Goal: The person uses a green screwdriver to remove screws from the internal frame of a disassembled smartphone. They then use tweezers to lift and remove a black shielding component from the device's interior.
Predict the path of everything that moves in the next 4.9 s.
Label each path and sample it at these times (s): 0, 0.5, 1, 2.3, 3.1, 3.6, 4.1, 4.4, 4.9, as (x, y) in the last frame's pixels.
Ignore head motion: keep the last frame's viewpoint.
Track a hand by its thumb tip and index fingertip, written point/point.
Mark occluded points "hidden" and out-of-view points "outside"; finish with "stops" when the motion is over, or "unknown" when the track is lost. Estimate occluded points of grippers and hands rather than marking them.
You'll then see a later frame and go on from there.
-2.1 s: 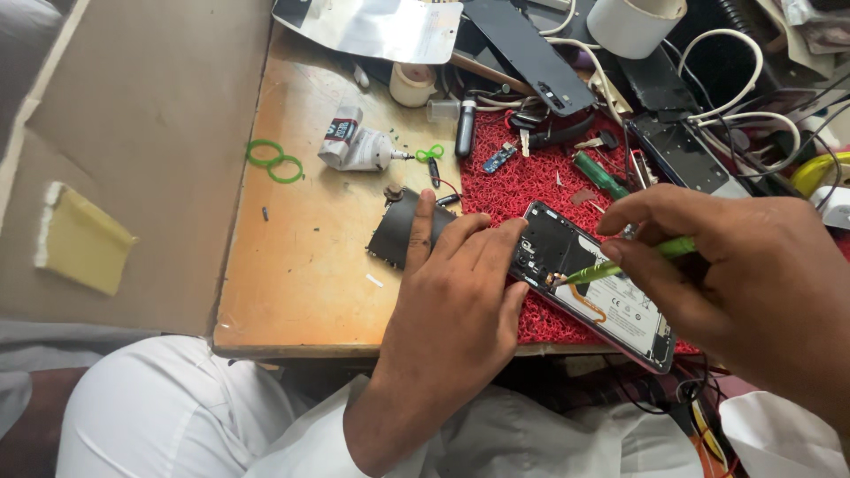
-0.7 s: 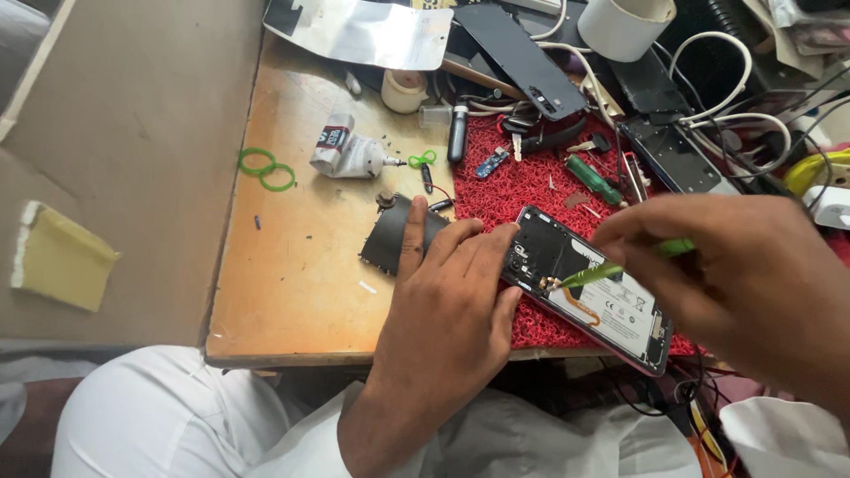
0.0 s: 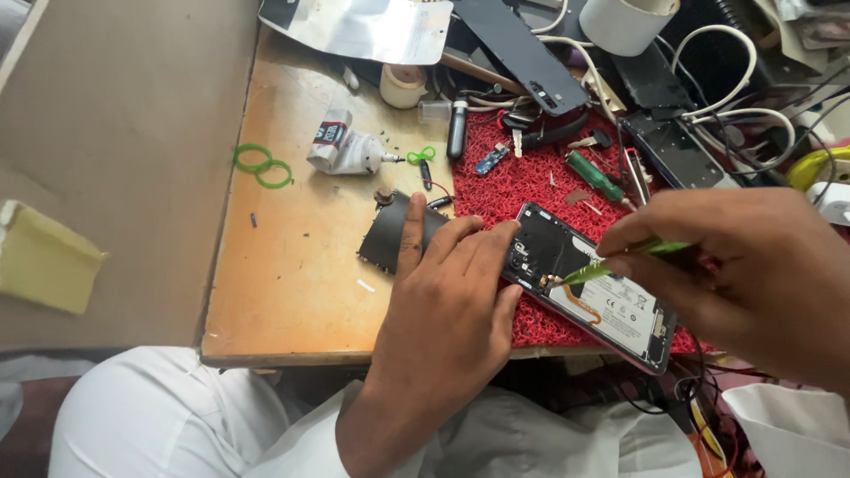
light green screwdriver: (619, 264) (622, 172) (631, 179) stops
metal tweezers: (637, 181) (637, 181) (706, 217) (547, 295) (541, 289) (544, 298) (550, 291) stops
right hand: (628, 271)/(621, 253) (652, 189)/(668, 167) (712, 240)/(700, 220) (563, 329)/(553, 284) (571, 328)/(548, 284) (579, 321)/(555, 282) (588, 321)/(550, 281) (565, 314)/(544, 278) (557, 309)/(551, 281)

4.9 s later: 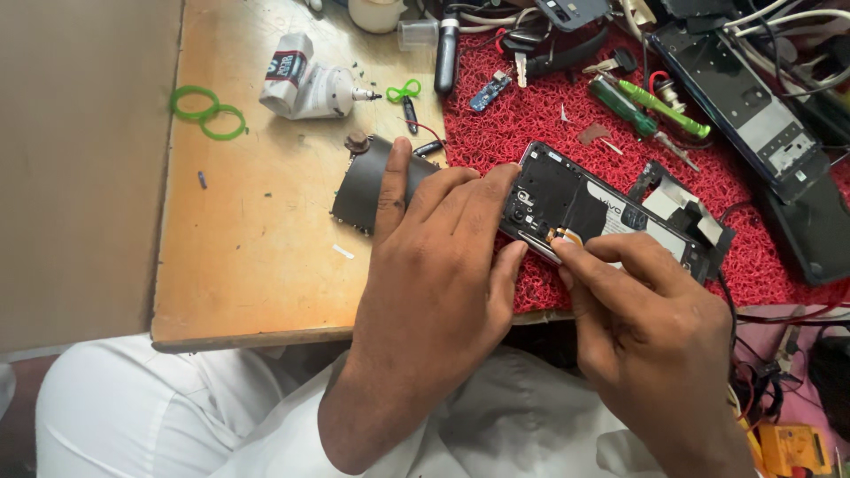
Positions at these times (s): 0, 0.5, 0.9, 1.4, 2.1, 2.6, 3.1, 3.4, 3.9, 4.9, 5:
metal tweezers: (558, 259) (556, 252) (459, 202) (617, 275) (615, 274) (614, 271) (594, 292) (579, 281) (581, 279) (585, 272) (534, 243)
left hand: (518, 251)/(507, 161) (517, 252)/(511, 157) (377, 190)/(334, 80) (504, 260)/(503, 195) (528, 256)/(523, 181) (524, 259)/(520, 182) (524, 258)/(518, 184) (528, 257)/(522, 184) (525, 257)/(519, 182) (529, 256)/(520, 170) (473, 233)/(455, 143)
right hand: (568, 273)/(561, 239) (570, 265)/(566, 233) (475, 228)/(463, 191) (621, 298)/(616, 255) (605, 292)/(610, 262) (604, 287)/(615, 267) (582, 297)/(595, 267) (578, 299)/(592, 266) (588, 297)/(591, 261) (581, 276)/(588, 242) (539, 249)/(544, 216)

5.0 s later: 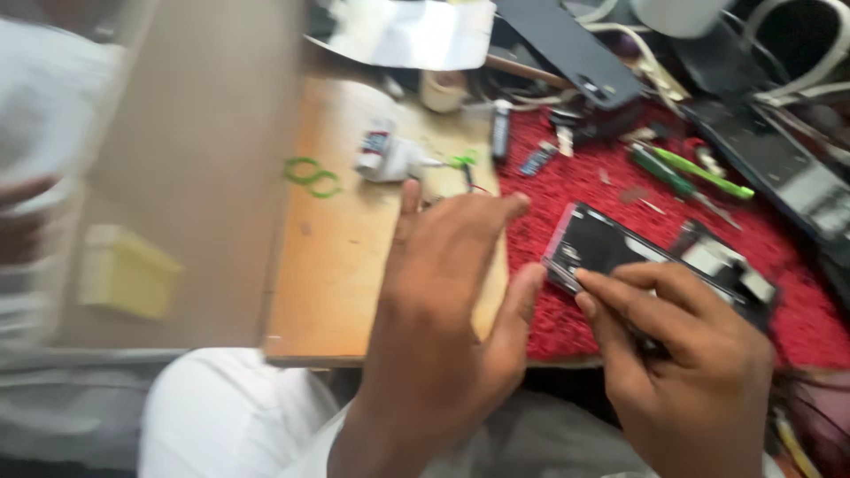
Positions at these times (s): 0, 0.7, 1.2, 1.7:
metal tweezers: (579, 289) (505, 256) (536, 252) (616, 297)
left hand: (527, 278)/(515, 208) (424, 239)/(430, 207) (437, 238)/(434, 229) (510, 273)/(507, 225)
right hand: (584, 295)/(588, 267) (494, 267)/(491, 235) (528, 268)/(530, 240) (609, 311)/(611, 283)

